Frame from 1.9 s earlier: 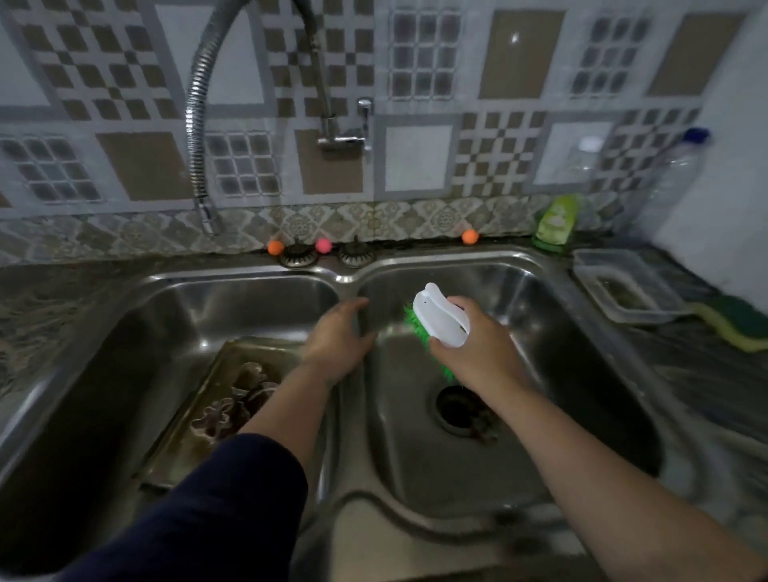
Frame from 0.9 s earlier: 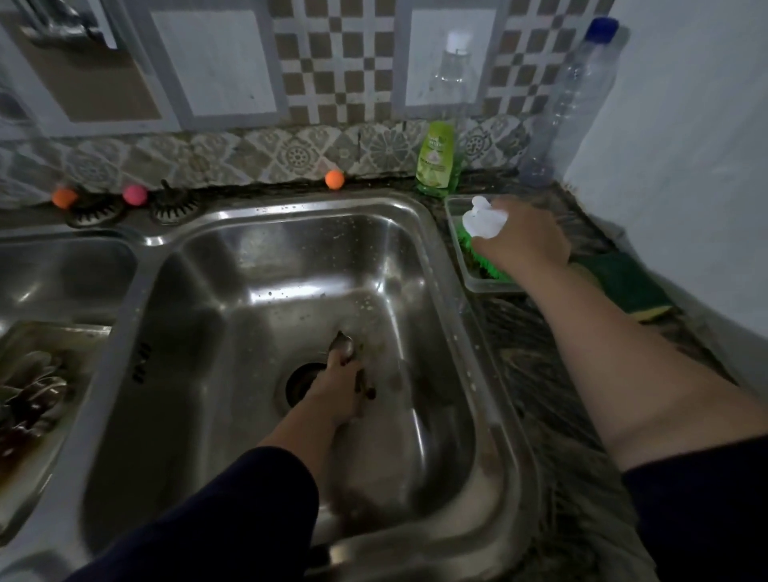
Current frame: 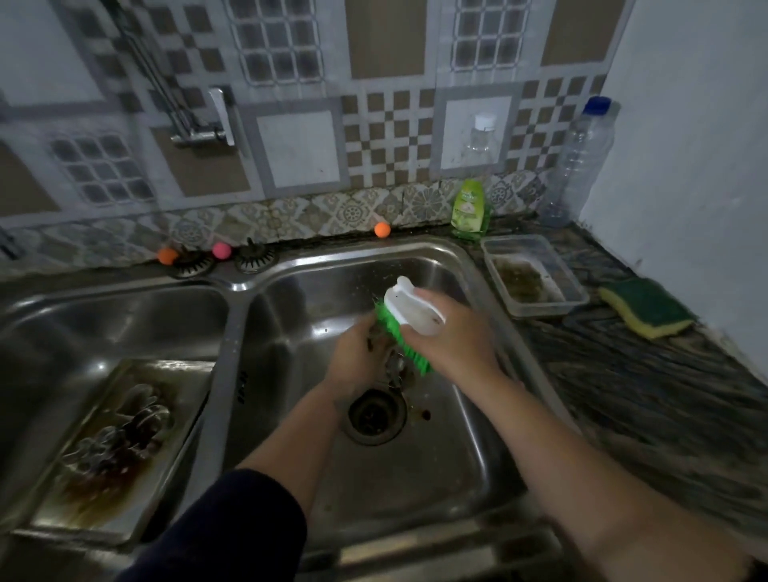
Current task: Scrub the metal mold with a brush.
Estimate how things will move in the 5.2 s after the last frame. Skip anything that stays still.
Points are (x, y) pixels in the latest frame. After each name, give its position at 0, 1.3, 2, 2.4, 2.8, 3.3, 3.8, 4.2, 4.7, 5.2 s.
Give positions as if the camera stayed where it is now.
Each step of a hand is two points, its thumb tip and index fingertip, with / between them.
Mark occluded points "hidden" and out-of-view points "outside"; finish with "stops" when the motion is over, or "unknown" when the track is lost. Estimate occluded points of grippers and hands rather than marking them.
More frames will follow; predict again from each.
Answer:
white scrub brush with green bristles: (409, 314) (337, 309) (333, 294) (339, 302) (293, 304) (189, 325) (187, 345) (190, 344) (352, 306) (538, 246)
small metal cookie cutter mold: (380, 340) (296, 336) (316, 317) (325, 325) (254, 320) (157, 366) (142, 414) (143, 399) (131, 418) (131, 418)
left hand: (391, 335)/(396, 323) (317, 346)/(307, 312) (307, 306)/(335, 300) (305, 303)/(342, 305) (275, 307)/(268, 315) (159, 375)/(144, 363) (130, 424)/(114, 403) (132, 405)/(118, 383) (285, 325)/(295, 310) (418, 366)/(408, 351)
right hand: (401, 326)/(409, 284) (332, 330)/(339, 281) (323, 317)/(333, 264) (333, 321)/(335, 272) (287, 321)/(290, 274) (187, 347)/(189, 299) (184, 366)/(189, 318) (190, 374)/(193, 316) (347, 332)/(352, 279) (526, 259)/(538, 222)

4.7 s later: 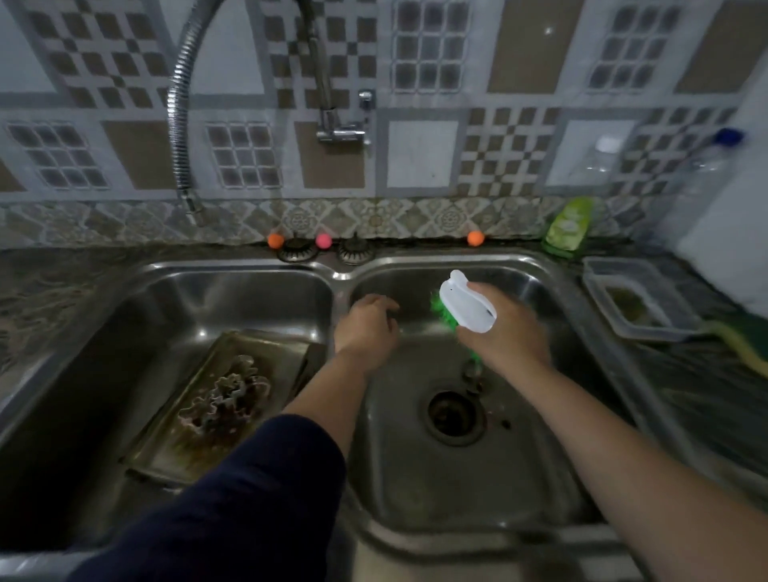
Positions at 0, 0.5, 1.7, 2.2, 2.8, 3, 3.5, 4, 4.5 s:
white scrub brush with green bristles: (464, 306) (650, 269) (527, 322) (477, 319) (489, 338) (500, 338) (597, 347) (703, 381) outside
flower-shaped metal cookie cutter mold: (474, 374) hidden (472, 331) (446, 337) (422, 341) (440, 340) (524, 353) (584, 389) (537, 380)
left hand: (390, 317)/(396, 304) (496, 374)/(484, 359) (471, 310)/(481, 317) (439, 311)/(465, 322) (446, 359)/(443, 312) (464, 356)/(464, 307) (550, 369)/(546, 322) (615, 408)/(585, 368) (570, 397)/(535, 356)
right hand: (459, 331)/(466, 281) (637, 281)/(652, 246) (521, 341)/(523, 294) (471, 333)/(480, 291) (479, 364)/(488, 311) (491, 364)/(501, 310) (587, 370)/(592, 310) (694, 401)/(705, 349) (658, 392)/(669, 343)

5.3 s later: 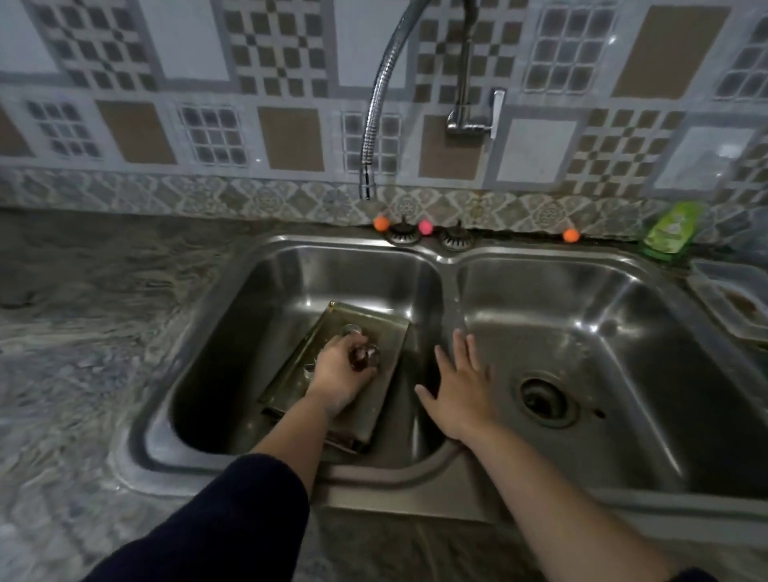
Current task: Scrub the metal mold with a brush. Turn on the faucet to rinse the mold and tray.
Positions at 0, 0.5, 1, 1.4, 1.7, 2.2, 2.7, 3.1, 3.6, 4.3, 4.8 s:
flower-shaped metal cookie cutter mold: (365, 355) (365, 355) (347, 348) (347, 348) (347, 348) (347, 348) (347, 348) (348, 349) (378, 308) (378, 303) (377, 292)
left hand: (374, 372)/(367, 341) (375, 371)/(370, 335) (374, 152)/(344, 102) (396, 141)/(363, 80) (399, 144)/(369, 79) (404, 152)/(367, 85) (360, 259)/(361, 234) (335, 352)/(346, 356) (369, 300)/(378, 307) (375, 305)/(380, 301) (372, 293)/(373, 291)
right hand: (418, 381)/(439, 340) (418, 381)/(438, 338) (442, 223)/(457, 200) (491, 100)/(504, 91) (492, 95)/(494, 86) (477, 156)/(499, 127) (394, 261)/(384, 258) (353, 351)/(350, 349) (382, 311)/(374, 298) (380, 299)/(386, 283) (391, 284)/(377, 283)

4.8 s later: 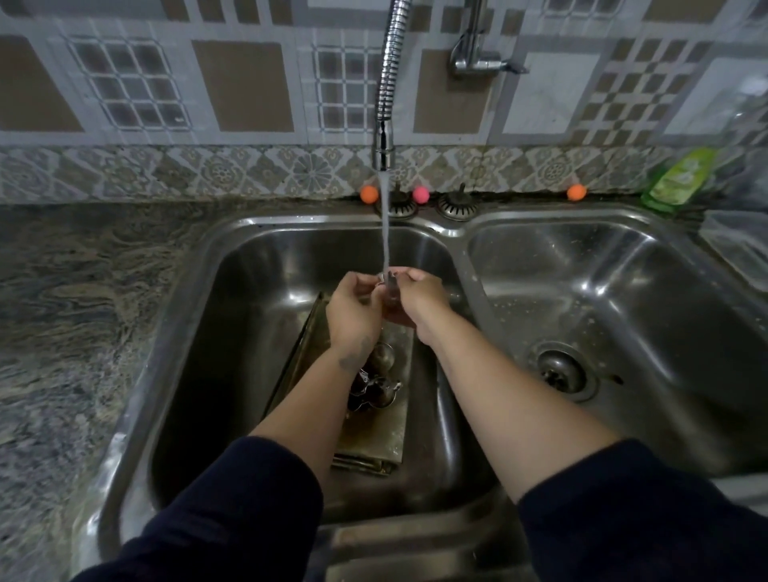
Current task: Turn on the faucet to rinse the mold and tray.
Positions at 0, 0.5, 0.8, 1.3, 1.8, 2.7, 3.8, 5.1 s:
flower-shaped metal cookie cutter mold: (389, 286) (396, 279) (394, 287) (457, 287) (588, 323) (591, 329) stops
left hand: (381, 287)/(383, 285) (378, 244)/(391, 261) (372, 251)/(388, 263) (449, 283)/(454, 264) (516, 322)/(485, 276) (495, 318)/(468, 283) (367, 286)/(377, 295) (375, 292)/(390, 291)
right hand: (400, 272)/(383, 273) (409, 261)/(381, 266) (395, 262)/(377, 265) (442, 263)/(440, 265) (580, 331)/(572, 325) (483, 290)/(473, 275) (394, 301)/(389, 287) (405, 301)/(399, 275)

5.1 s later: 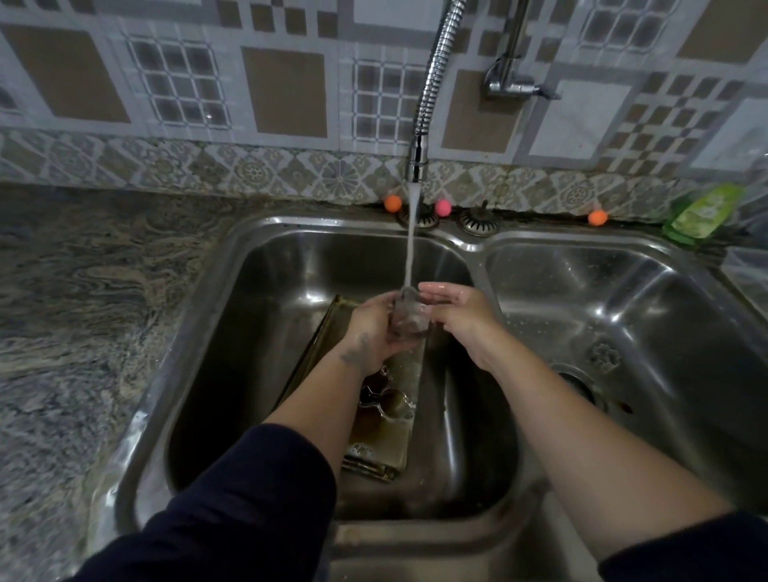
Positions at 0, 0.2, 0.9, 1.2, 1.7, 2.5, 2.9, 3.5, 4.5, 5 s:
small metal cookie cutter mold: (409, 312) (413, 295) (536, 300) (601, 349) (617, 360) stops
mushroom-shaped metal cookie cutter mold: (365, 343) (365, 343) (365, 343) (365, 343) (365, 343) (365, 343) (365, 343) (412, 326) (401, 309) (416, 310)
left hand: (393, 298)/(408, 299) (394, 279)/(399, 274) (516, 316)/(497, 294) (530, 331)/(492, 288) (521, 325)/(492, 285) (391, 360)/(387, 329) (355, 362)/(368, 353) (390, 323)/(396, 318) (389, 312)/(390, 303) (397, 312)/(401, 296)
right hand: (423, 310)/(418, 284) (422, 288)/(414, 281) (519, 311)/(542, 281) (583, 354)/(601, 339) (608, 376)/(630, 349) (422, 339)/(411, 323) (383, 354)/(368, 343) (421, 322)/(419, 307) (411, 307)/(408, 294) (403, 329)/(412, 290)

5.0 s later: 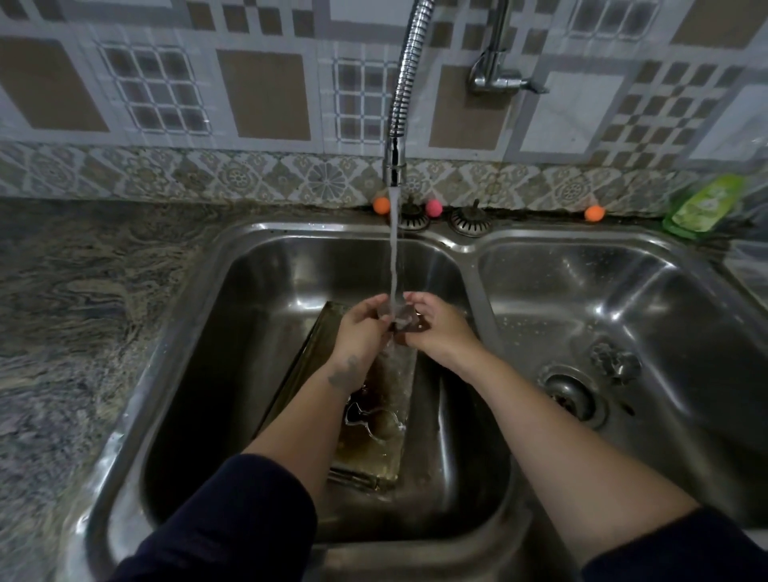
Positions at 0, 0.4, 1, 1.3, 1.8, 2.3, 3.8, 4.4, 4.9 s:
mushroom-shaped metal cookie cutter mold: (404, 317) (441, 304) (631, 366) (643, 369) (640, 372) stops
rounded metal cookie cutter mold: (377, 422) (377, 422) hidden hidden hidden hidden (410, 343) (378, 327) (403, 299)
left hand: (386, 318)/(390, 302) (417, 304)/(419, 281) (526, 343)/(494, 297) (523, 340)/(494, 294) (520, 335)/(493, 293) (448, 366)/(442, 333) (386, 327)/(395, 335) (353, 328)/(359, 331) (389, 320)/(387, 306)
right hand: (392, 336)/(401, 296) (438, 320)/(440, 272) (606, 375)/(627, 358) (620, 372)/(649, 357) (613, 365)/(642, 340) (463, 342)/(463, 308) (408, 352)/(401, 326) (391, 320)/(386, 303) (393, 307)/(414, 275)

